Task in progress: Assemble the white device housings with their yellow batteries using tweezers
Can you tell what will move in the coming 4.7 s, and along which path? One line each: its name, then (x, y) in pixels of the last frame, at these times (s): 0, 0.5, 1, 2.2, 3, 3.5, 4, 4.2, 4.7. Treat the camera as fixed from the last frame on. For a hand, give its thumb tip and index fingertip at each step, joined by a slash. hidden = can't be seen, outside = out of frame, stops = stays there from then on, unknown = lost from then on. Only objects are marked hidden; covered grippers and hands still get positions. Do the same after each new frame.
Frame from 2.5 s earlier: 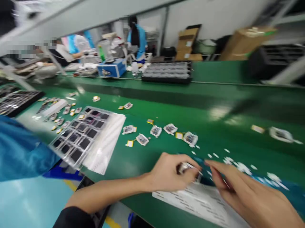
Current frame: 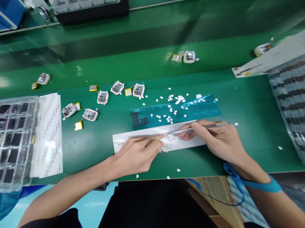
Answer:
metal tweezers: (200, 128) (199, 127) (192, 109) (212, 104) (175, 120) (170, 128) (164, 137) (163, 141) (161, 141)
white device housing with yellow battery: (161, 148) (164, 143) (140, 126) (139, 127) (147, 125) (83, 104) (98, 111) (105, 108) (117, 109)
left hand: (158, 147)/(161, 148) (159, 145)/(162, 146) (151, 133)/(155, 117) (144, 127)/(151, 117) (140, 126)/(146, 125) (107, 99)/(116, 101) (123, 106)/(121, 112) (127, 108)/(121, 113) (132, 111)/(125, 116)
right hand: (191, 123)/(186, 140) (190, 123)/(183, 136) (173, 108)/(162, 123) (180, 106)/(166, 111) (163, 117)/(151, 115) unknown

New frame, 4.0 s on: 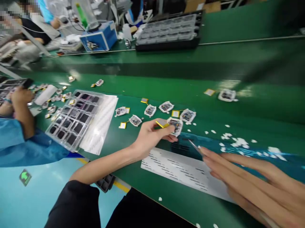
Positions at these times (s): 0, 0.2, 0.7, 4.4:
metal tweezers: (224, 177) (224, 181) (219, 179) (217, 185)
white device housing with yellow battery: (174, 127) (182, 127) (189, 131) (131, 87)
white device housing with yellow battery: (227, 96) (227, 96) (227, 96) (187, 153)
left hand: (180, 127)/(172, 130) (184, 130)/(172, 131) (187, 134)/(176, 136) (199, 155)/(197, 152)
right hand: (230, 179)/(209, 161) (219, 169)/(202, 154) (212, 168)/(197, 155) (211, 163)/(200, 157)

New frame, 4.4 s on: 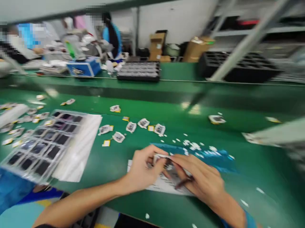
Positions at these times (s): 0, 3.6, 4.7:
metal tweezers: (183, 183) (187, 179) (180, 190)
white device housing with yellow battery: (162, 161) (165, 161) (171, 164)
left hand: (169, 161)/(168, 159) (168, 162)/(170, 158) (170, 169)/(169, 165)
right hand: (178, 166)/(170, 162) (186, 168)/(174, 158) (188, 179)/(176, 161)

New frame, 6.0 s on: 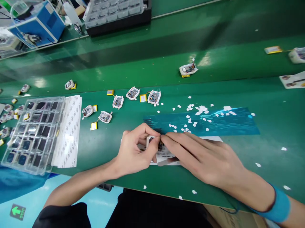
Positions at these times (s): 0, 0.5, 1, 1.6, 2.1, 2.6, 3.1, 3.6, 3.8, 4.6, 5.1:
metal tweezers: (171, 161) (182, 134) (223, 129) (220, 148) (229, 146) (221, 143) (218, 143) (214, 141) (213, 141) (190, 123) (197, 144)
white device housing with yellow battery: (155, 143) (160, 146) (166, 148) (171, 155) (173, 153) (166, 145) (168, 147) (168, 147) (167, 146) (157, 137) (157, 137)
left hand: (160, 137)/(157, 140) (163, 143)/(160, 141) (171, 146)/(174, 143) (171, 154)/(173, 153) (172, 154)/(176, 154) (165, 150)/(178, 137) (169, 158)/(179, 139) (165, 155)/(177, 138) (165, 151)/(176, 138) (151, 139)/(158, 135) (152, 136)/(159, 135)
right hand: (181, 145)/(163, 140) (164, 138)/(165, 141) (196, 122)/(193, 143) (211, 144)/(197, 154) (217, 143)/(200, 153) (192, 135)/(185, 139) (189, 138)/(181, 145) (187, 138)/(178, 144) (184, 138)/(178, 152) (177, 125)/(171, 129) (179, 134)/(164, 134)

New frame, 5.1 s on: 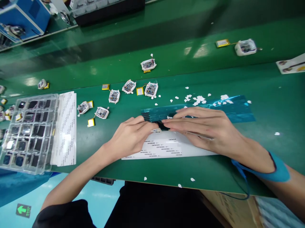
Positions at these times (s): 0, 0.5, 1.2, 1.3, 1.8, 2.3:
metal tweezers: (195, 134) (213, 137) (173, 150) (173, 151) (174, 154) (172, 149)
white device housing with yellow battery: (155, 130) (126, 96) (133, 114) (135, 115) (137, 117) (138, 115)
left hand: (150, 129)/(157, 128) (128, 103)/(137, 107) (139, 113)/(126, 118) (140, 115)/(128, 119) (143, 116)/(132, 122) (142, 115)/(138, 106)
right hand: (177, 125)/(163, 126) (189, 121)/(182, 116) (169, 139)/(149, 138) (167, 138)/(148, 139) (166, 138)/(152, 138) (166, 136)/(150, 131)

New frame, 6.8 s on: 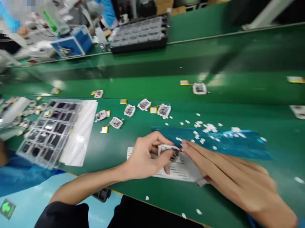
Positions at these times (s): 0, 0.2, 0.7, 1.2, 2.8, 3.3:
metal tweezers: (202, 182) (203, 180) (186, 177) (206, 163) (253, 174) (245, 165)
white device housing with yellow battery: (168, 152) (170, 153) (171, 156) (174, 157) (177, 162) (181, 157)
left hand: (179, 156)/(170, 148) (177, 155)/(171, 149) (175, 155)/(173, 153) (175, 156)/(172, 156) (180, 163)/(185, 165) (184, 167)/(192, 151)
right hand: (207, 164)/(191, 148) (204, 161)/(192, 146) (194, 163)/(180, 150) (186, 154)/(178, 150) (241, 168)/(228, 170) (213, 153)/(203, 153)

